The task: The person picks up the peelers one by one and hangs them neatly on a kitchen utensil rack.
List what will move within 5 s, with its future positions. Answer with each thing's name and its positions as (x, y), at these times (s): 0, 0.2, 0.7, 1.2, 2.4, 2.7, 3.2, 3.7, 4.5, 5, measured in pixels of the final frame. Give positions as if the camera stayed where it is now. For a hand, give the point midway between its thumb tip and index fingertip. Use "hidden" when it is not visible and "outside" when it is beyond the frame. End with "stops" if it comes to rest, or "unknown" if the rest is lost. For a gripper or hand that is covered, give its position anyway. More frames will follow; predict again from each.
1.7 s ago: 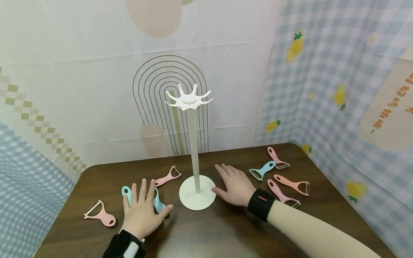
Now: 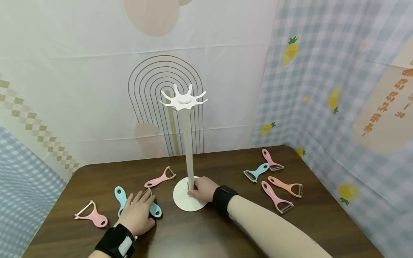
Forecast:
light blue peeler: (154, 208) (155, 208) (156, 209) (157, 204) (156, 177) (157, 156) (166, 114) (170, 100) (173, 94) (174, 109)
left hand: (154, 207) (155, 207) (156, 207) (158, 203) (153, 182) (156, 163) (168, 119) (173, 110) (174, 106) (173, 113)

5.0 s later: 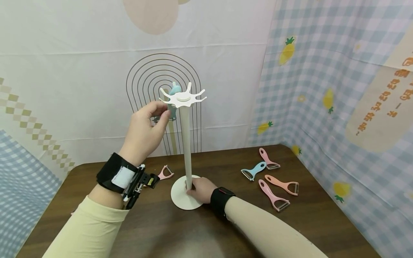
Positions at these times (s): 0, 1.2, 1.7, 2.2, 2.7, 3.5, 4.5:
pink peeler: (163, 175) (161, 176) (159, 176) (160, 177) (158, 178) (163, 180) (149, 171)
left hand: (172, 111) (157, 178) (155, 183) (153, 184) (151, 188) (153, 183) (149, 168)

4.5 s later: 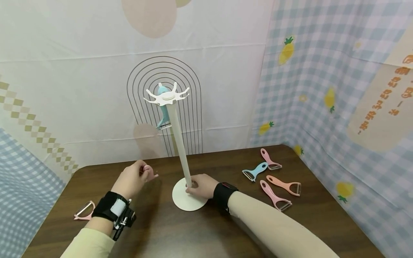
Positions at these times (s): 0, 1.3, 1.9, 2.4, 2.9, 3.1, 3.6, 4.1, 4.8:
pink peeler: (150, 173) (147, 135) (145, 113) (147, 103) (153, 105) (153, 109) (156, 111) (156, 116) (156, 116)
left hand: (150, 169) (146, 128) (142, 106) (147, 99) (152, 103) (153, 107) (155, 120) (137, 174) (126, 200)

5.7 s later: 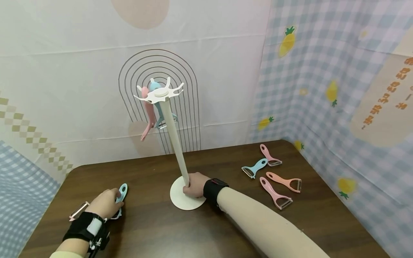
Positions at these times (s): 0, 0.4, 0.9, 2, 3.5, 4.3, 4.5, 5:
light blue peeler: (121, 197) (121, 197) (121, 197) (128, 194) (131, 156) (125, 107) (128, 106) (137, 108)
left hand: (123, 199) (124, 199) (122, 203) (123, 204) (130, 163) (126, 118) (129, 117) (136, 118)

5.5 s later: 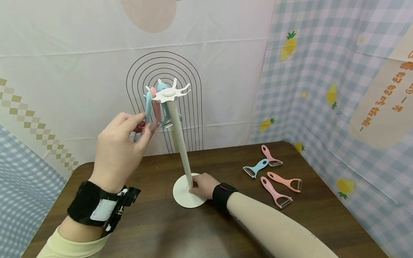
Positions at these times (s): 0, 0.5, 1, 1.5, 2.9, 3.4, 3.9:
light blue peeler: (148, 112) (155, 120) stops
left hand: (150, 120) (131, 135) (105, 183) (95, 207) unknown

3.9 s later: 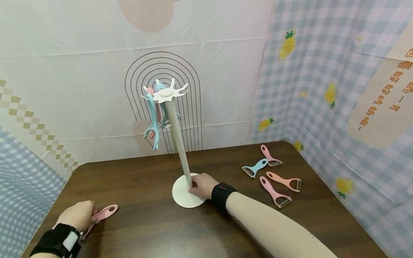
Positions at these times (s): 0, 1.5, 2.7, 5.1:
pink peeler: hidden (130, 145) (159, 127) (168, 124)

